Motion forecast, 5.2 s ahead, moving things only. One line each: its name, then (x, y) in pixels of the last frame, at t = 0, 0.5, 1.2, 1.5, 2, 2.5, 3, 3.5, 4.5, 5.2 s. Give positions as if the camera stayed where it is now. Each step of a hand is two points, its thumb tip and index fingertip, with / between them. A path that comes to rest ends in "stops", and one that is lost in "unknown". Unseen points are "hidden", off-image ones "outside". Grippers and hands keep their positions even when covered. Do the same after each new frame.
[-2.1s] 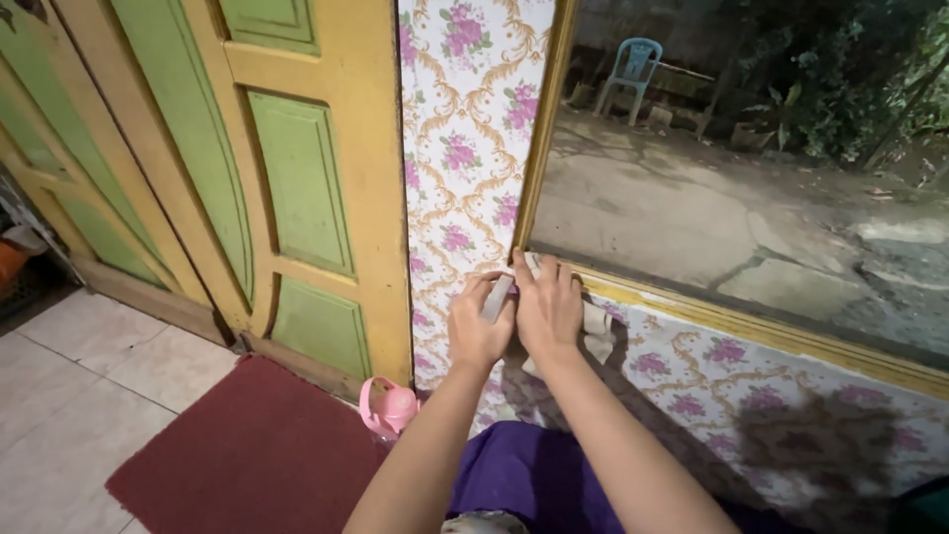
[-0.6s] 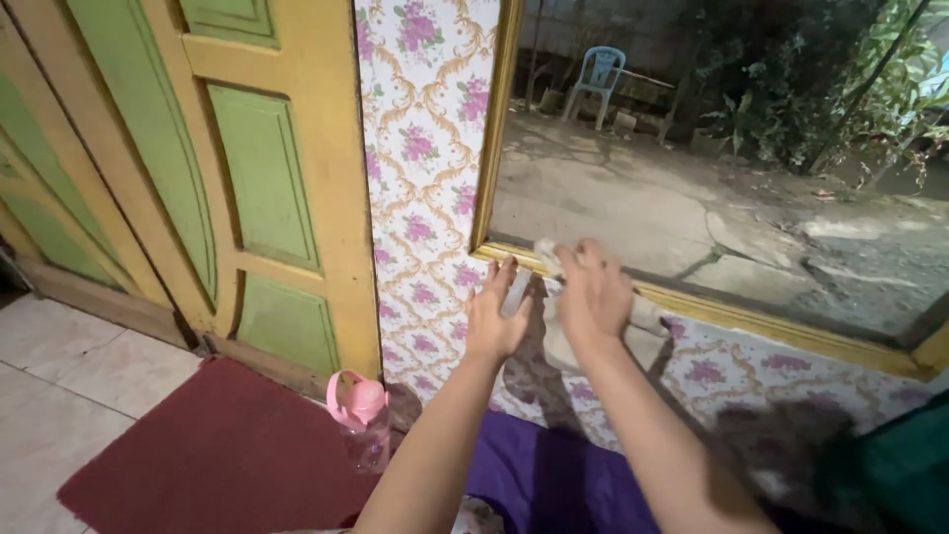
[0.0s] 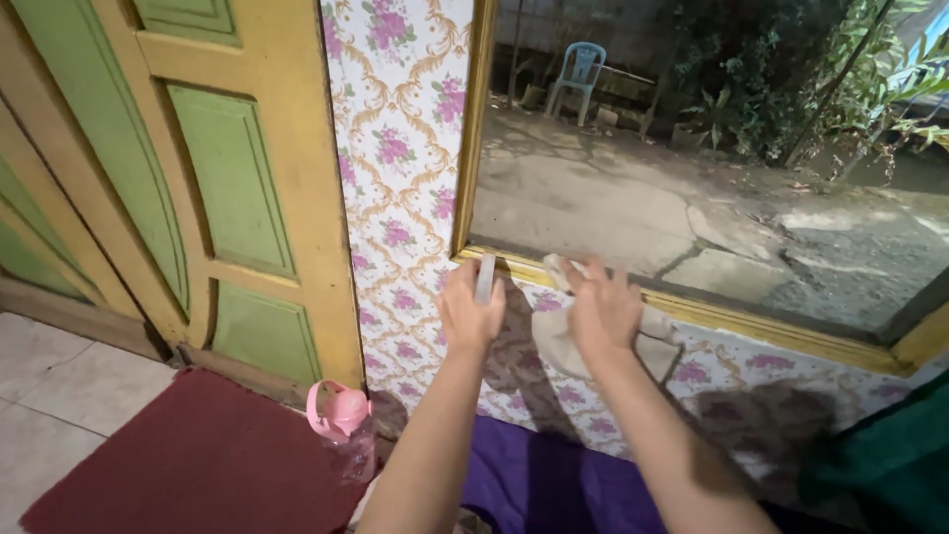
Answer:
beige cleaning cloth: (593, 329) (588, 350) (566, 335) (620, 360) (560, 341) (565, 338) (600, 365) (563, 342) (589, 360) (559, 333)
right hand: (583, 297)/(562, 269) (593, 315)/(583, 276) (557, 297)/(538, 271) (637, 320)/(616, 288) (553, 306)/(544, 266) (564, 299)/(536, 270) (604, 325)/(581, 288) (526, 303)/(508, 275) (603, 311)/(599, 280) (530, 290)/(513, 261)

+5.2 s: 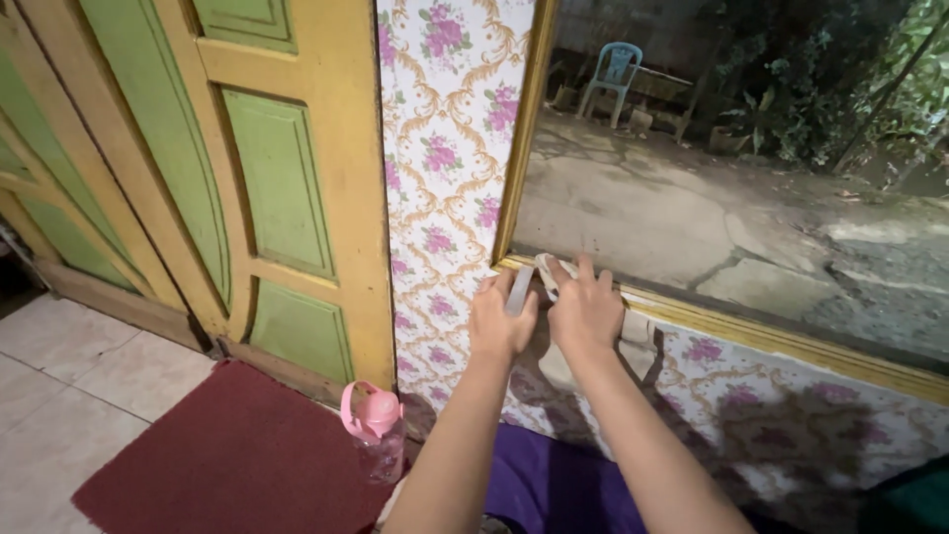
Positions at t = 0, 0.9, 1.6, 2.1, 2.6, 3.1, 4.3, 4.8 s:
beige cleaning cloth: (596, 341) (603, 371) (600, 361) (633, 389) (597, 366) (595, 355) (590, 366) (583, 358)
right hand: (567, 296)/(550, 266) (611, 337)/(608, 291) (564, 303)/(545, 282) (626, 337)/(607, 302) (574, 314)/(573, 285) (555, 315)/(547, 269) (572, 305)/(572, 288) (553, 301)/(547, 282)

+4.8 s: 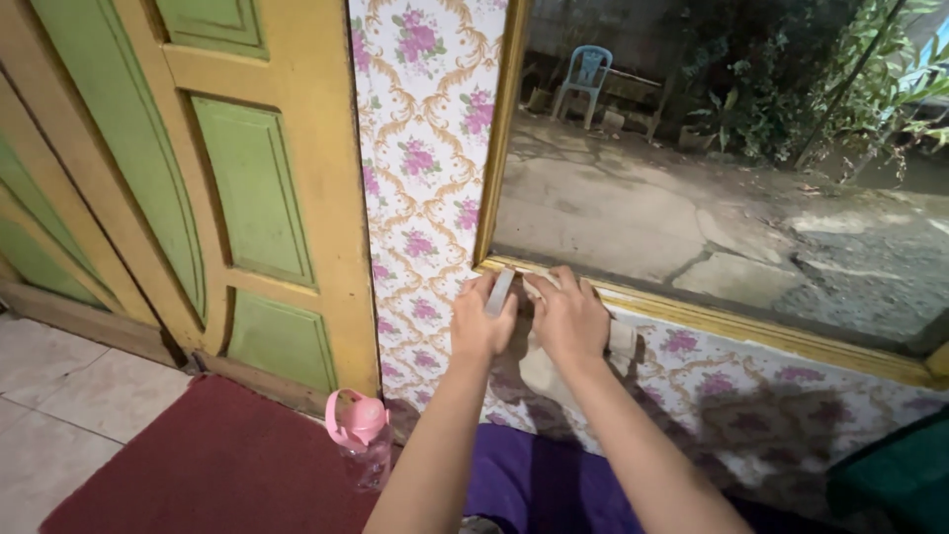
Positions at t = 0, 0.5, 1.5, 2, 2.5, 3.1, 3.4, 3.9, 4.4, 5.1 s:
beige cleaning cloth: (566, 356) (623, 378) (571, 360) (589, 371) (564, 350) (631, 378) (657, 387) (575, 374) (568, 370) (578, 368)
right hand: (535, 302)/(529, 284) (613, 322)/(600, 305) (551, 310)/(537, 289) (588, 316)/(576, 295) (539, 301)/(528, 280) (631, 326)/(611, 306) (661, 335)/(645, 314) (580, 311)/(573, 294) (556, 313)/(544, 290) (588, 315)/(583, 295)

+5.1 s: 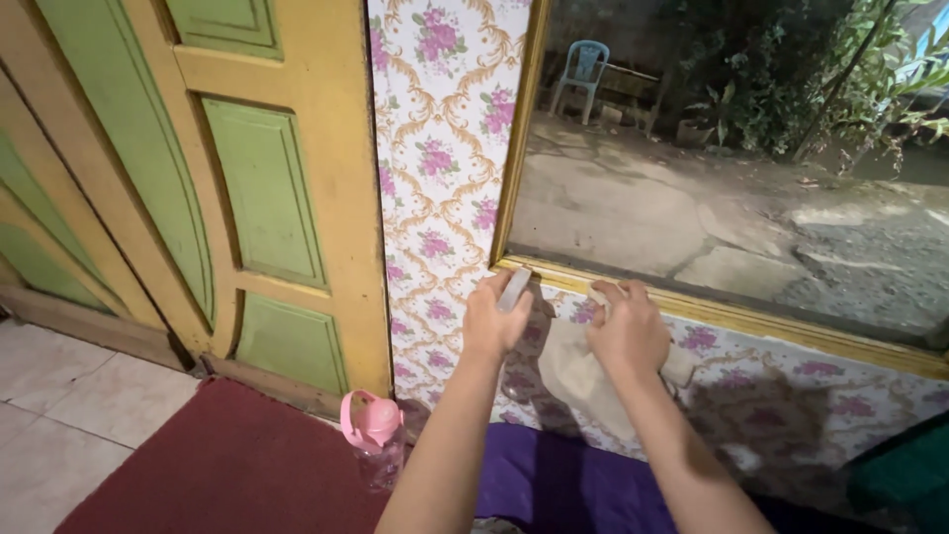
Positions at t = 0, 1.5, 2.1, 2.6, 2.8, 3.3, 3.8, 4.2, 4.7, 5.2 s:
beige cleaning cloth: (590, 365) (573, 360) (603, 369) (632, 377) (611, 372) (575, 360) (644, 370) (580, 358) (549, 347) (556, 345)
right hand: (600, 312)/(594, 291) (567, 300)/(563, 282) (604, 313)/(589, 291) (654, 324)/(646, 307) (623, 314)/(623, 299) (571, 302)/(568, 285) (673, 314)/(681, 293) (593, 295)/(613, 278) (535, 289)/(555, 261) (531, 297)/(518, 266)

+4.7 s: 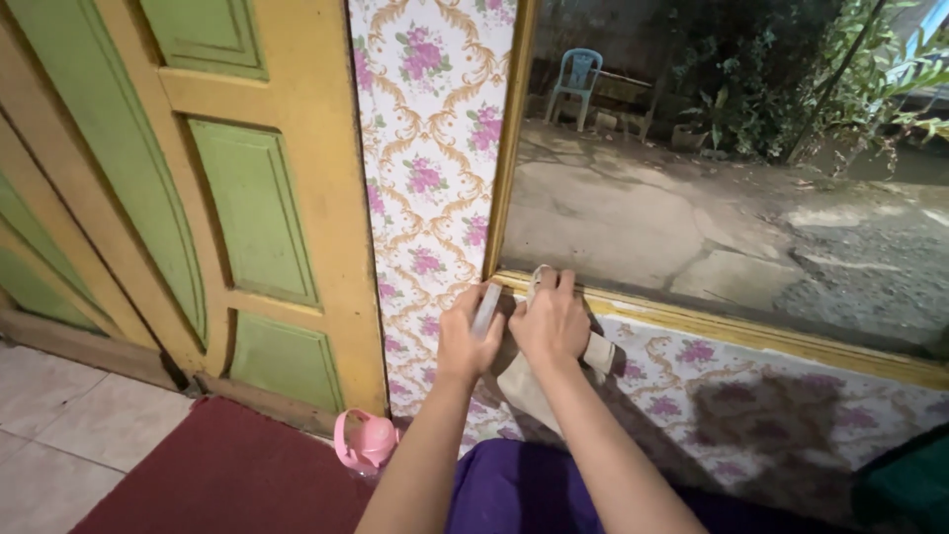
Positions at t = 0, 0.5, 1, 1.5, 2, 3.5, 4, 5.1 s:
beige cleaning cloth: (540, 368) (547, 366) (578, 391) (539, 380) (586, 394) (575, 393) (583, 402) (564, 394)
right hand: (524, 308)/(545, 279) (520, 317)/(506, 285) (580, 330)/(565, 310) (522, 321)/(510, 298) (596, 339)/(576, 314) (580, 340)/(562, 311) (600, 345)/(590, 319) (573, 337)/(554, 310)

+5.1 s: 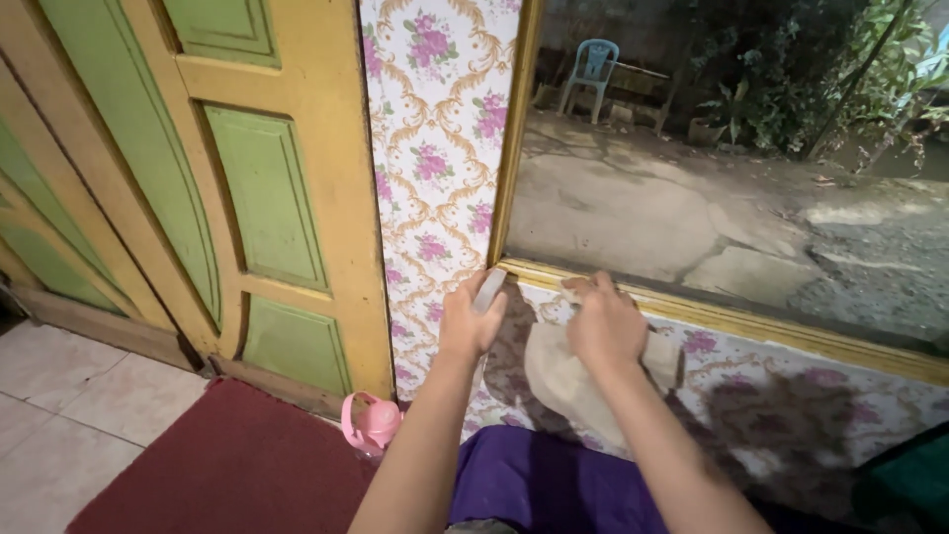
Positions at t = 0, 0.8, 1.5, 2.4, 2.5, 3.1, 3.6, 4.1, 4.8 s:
beige cleaning cloth: (575, 371) (567, 367) (568, 343) (686, 384) (685, 386) (730, 362) (747, 297) (688, 319) (723, 268)
translucent white spray bottle: (488, 292) (486, 295) (487, 292) (588, 294) (613, 298) (608, 309) (589, 310) (593, 319) (587, 318)
left hand: (504, 296)/(498, 279) (504, 298)/(498, 277) (504, 297)/(491, 275) (619, 282)/(612, 273) (649, 287)/(643, 280) (636, 299)/(625, 286) (611, 306)/(603, 293) (618, 315)/(610, 310) (612, 312)/(607, 308)
right hand: (585, 315)/(567, 289) (569, 315)/(567, 291) (558, 298)/(544, 276) (706, 331)/(692, 305) (705, 331)/(690, 304) (770, 310)/(777, 276) (764, 249)/(803, 226) (675, 316)/(657, 272) (752, 237)/(751, 189)

